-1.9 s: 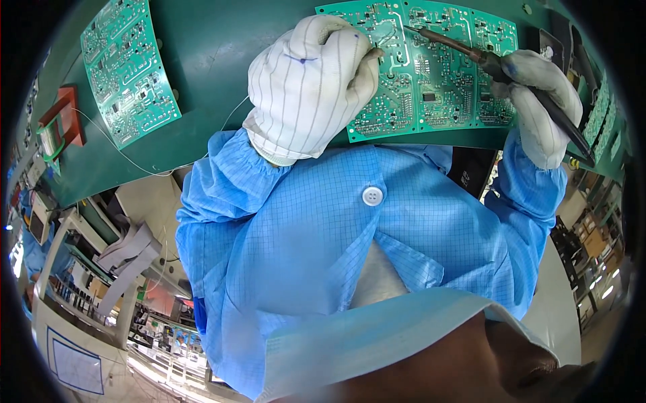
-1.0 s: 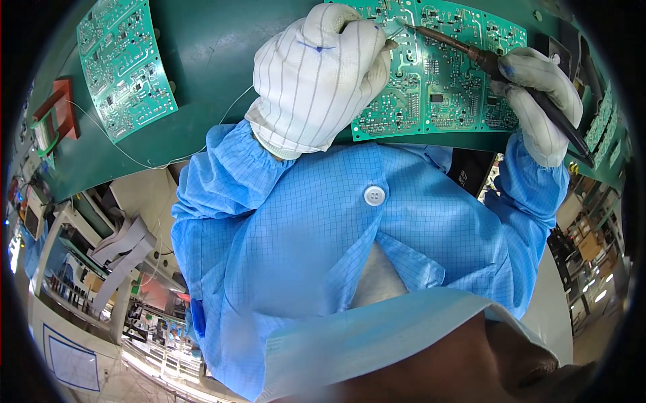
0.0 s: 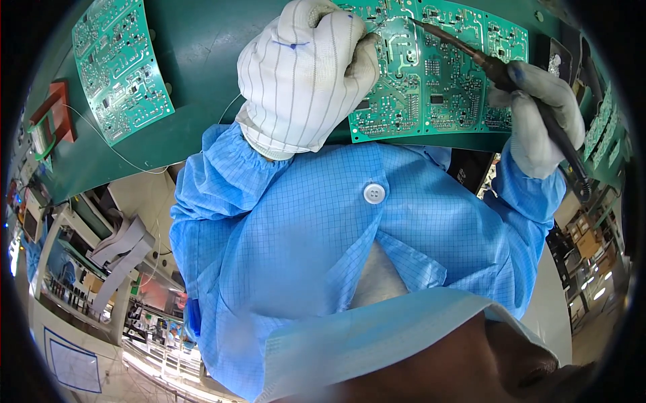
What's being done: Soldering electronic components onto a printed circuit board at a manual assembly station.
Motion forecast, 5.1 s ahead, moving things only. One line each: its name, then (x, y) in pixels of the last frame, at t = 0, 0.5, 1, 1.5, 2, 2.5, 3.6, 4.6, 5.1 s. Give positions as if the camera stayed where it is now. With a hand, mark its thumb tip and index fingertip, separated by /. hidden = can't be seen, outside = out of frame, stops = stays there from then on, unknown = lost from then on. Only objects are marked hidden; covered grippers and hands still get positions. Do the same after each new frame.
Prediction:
soldering iron: (497, 71) (481, 70) (531, 89) (561, 111) (525, 102) (525, 104) (525, 93) (426, 108) (424, 104)
green circuit board panel: (435, 70) (435, 70) (435, 70) (435, 70) (435, 70) (442, 66) (437, 56) stops
solder wire: (157, 172) (159, 168) (154, 176) (146, 185) (147, 186) (147, 189) (151, 183) stops
left hand: (374, 39)/(362, 32) (365, 44)/(372, 28) (330, 42)/(333, 29) (302, 52)/(294, 45) (308, 75)/(310, 64) (307, 80)/(308, 70) (324, 75)/(319, 73) (341, 53)/(336, 55) (339, 60)/(326, 64)
right hand: (510, 92)/(511, 68) (503, 90)/(496, 67) (544, 107)/(548, 88) (564, 134)/(566, 124) (532, 126)/(539, 104) (533, 131)/(541, 111) (535, 119)/(546, 102) (431, 127)/(445, 111) (429, 127)/(443, 110)

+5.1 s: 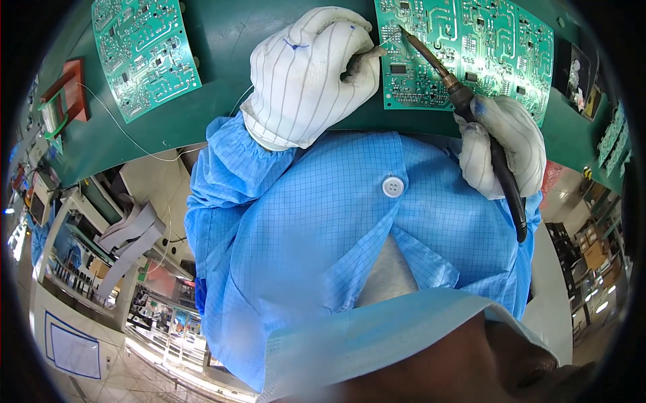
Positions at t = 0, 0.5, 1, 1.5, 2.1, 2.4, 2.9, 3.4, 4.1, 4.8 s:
soldering iron: (461, 98) (461, 97) (585, 146) (546, 105) (526, 119) (508, 130) (504, 115) (501, 101) (565, 128) (556, 107)
solder wire: (172, 160) (172, 159) (174, 160) (179, 169) (184, 168) (192, 157) (193, 157) (194, 157) (192, 162) (190, 165)
left hand: (380, 47)/(369, 49) (375, 45)/(364, 47) (356, 51)/(360, 49) (344, 102)/(354, 99) (360, 103)/(366, 100) (387, 105)/(394, 99) (381, 96)/(391, 95) (382, 93)/(391, 94) (369, 102)/(379, 106) (368, 102)/(372, 102)
right hand: (465, 121)/(479, 105) (465, 116)/(479, 104) (583, 147)/(588, 139) (550, 128)/(558, 114) (533, 140)/(542, 122) (523, 157)/(525, 136) (528, 151)/(521, 122) (532, 134)/(522, 108) (570, 146)/(577, 133) (552, 123)/(562, 115)

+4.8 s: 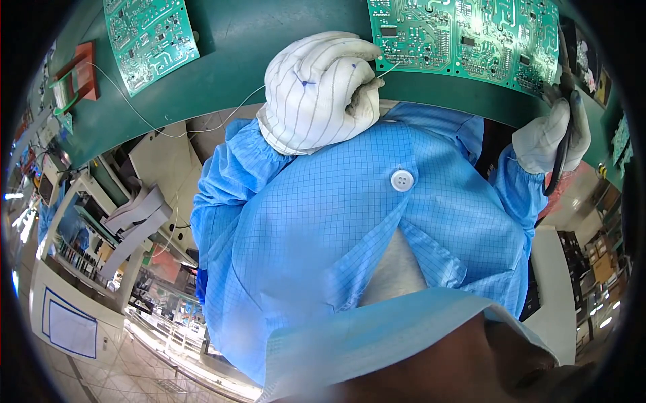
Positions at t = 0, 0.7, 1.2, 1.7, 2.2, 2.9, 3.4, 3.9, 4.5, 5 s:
soldering iron: (567, 89) (462, 109) (469, 105) (454, 109) (440, 108) (594, 124) (469, 121) (438, 114) (512, 100) (593, 105)
left hand: (362, 76)/(364, 75) (366, 71)/(366, 68) (367, 71)/(368, 67) (363, 68)/(364, 66) (368, 61)/(367, 57) (351, 74)/(357, 67) (347, 70)/(349, 69) (360, 64)/(359, 63) (357, 64)/(360, 61) (347, 67)/(346, 65)
right hand: (564, 106)/(574, 98) (466, 136)/(477, 118) (474, 132)/(485, 111) (462, 132)/(476, 116) (446, 133)/(452, 116) (586, 128)/(598, 125) (474, 143)/(479, 128) (443, 138)/(456, 117) (528, 123)/(537, 102) (576, 99)/(589, 92)

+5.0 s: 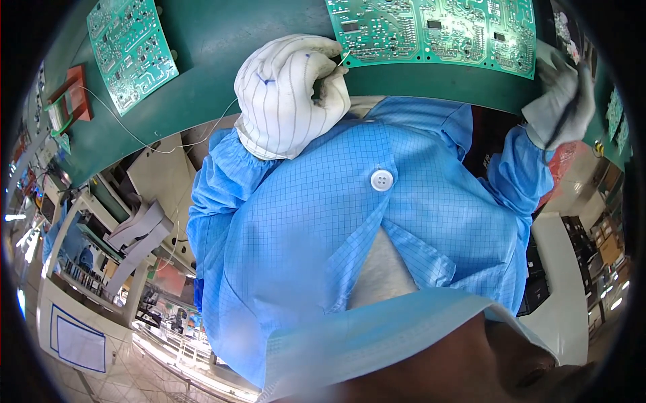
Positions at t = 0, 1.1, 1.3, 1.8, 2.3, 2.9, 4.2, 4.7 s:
soldering iron: (582, 81) (528, 33) (529, 30) (547, 43) (568, 43) (554, 34) (541, 20) (531, 11)
green circuit board panel: (432, 24) (385, 9) (386, 9) (393, 12) outside (421, 11) (389, 9) (407, 33)
solder wire: (166, 152) (137, 147) (136, 147) (134, 149) (125, 146) (141, 157) (141, 159) (135, 170)
left hand: (326, 68)/(325, 66) outside outside outside (237, 4)/outside outside outside (287, 9)/(209, 40)
right hand: (564, 76)/(577, 68) (497, 48)/(513, 36) (500, 47)/(517, 35) (518, 56)/(543, 48) (529, 48)/(559, 43) (516, 41)/(549, 35) (517, 38)/(538, 29) (512, 24)/(524, 12)

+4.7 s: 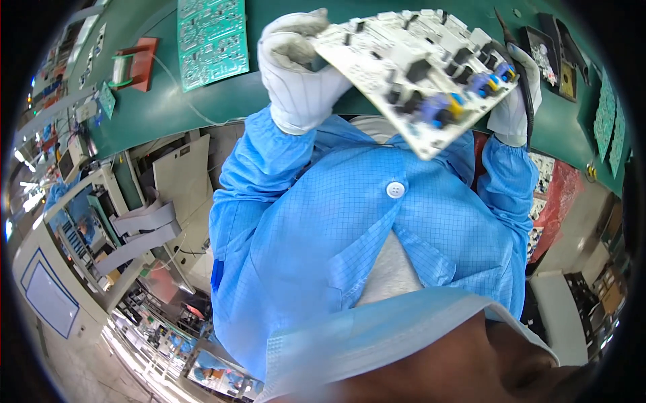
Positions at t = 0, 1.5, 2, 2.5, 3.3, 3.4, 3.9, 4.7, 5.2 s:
soldering iron: (513, 48) (485, 28) (492, 31) (461, 25) (466, 42) (466, 39) (465, 40) (496, 56) (518, 72)
green circuit board panel: (419, 73) (474, 66) (478, 71) (407, 82) outside hidden outside hidden hidden
green circuit board panel: (213, 36) (213, 36) (213, 36) (213, 36) (213, 36) (213, 36) (213, 36) (266, 33) (402, 68)
solder wire: (202, 116) (226, 102) (219, 106) (182, 123) hidden hidden hidden hidden (203, 122)
left hand: (342, 40)/(293, 44) (356, 19)/(373, 16) (362, 31)/(381, 22) (305, 82)/(300, 63) outside outside unknown
right hand: (498, 62)/(508, 51) (467, 75)/(475, 58) (485, 75)/(492, 49) (477, 67)/(462, 42) (453, 63)/(452, 46) (455, 61)/(454, 45) (457, 60)/(455, 44) (482, 70)/(482, 57) (500, 86)/(505, 74)

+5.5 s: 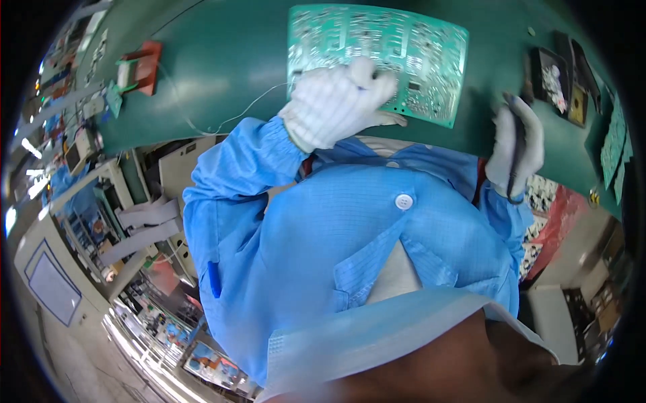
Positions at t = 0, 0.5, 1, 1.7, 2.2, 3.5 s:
soldering iron: (525, 96) (490, 106) (555, 122) (519, 91) (516, 129) (510, 123)
solder wire: (210, 133) (212, 123) (237, 91) (242, 85) (261, 71) (256, 81)
left hand: (387, 126)/(377, 89) (378, 133)/(371, 95) (422, 82)/(420, 64) (418, 88)/(425, 76) (435, 84)/(424, 76) (400, 90)/(406, 87)
right hand: (507, 113)/(512, 99) (472, 123)/(480, 110) (548, 131)/(561, 128) (498, 108)/(511, 94) (516, 146)/(528, 130) (510, 150)/(519, 130)

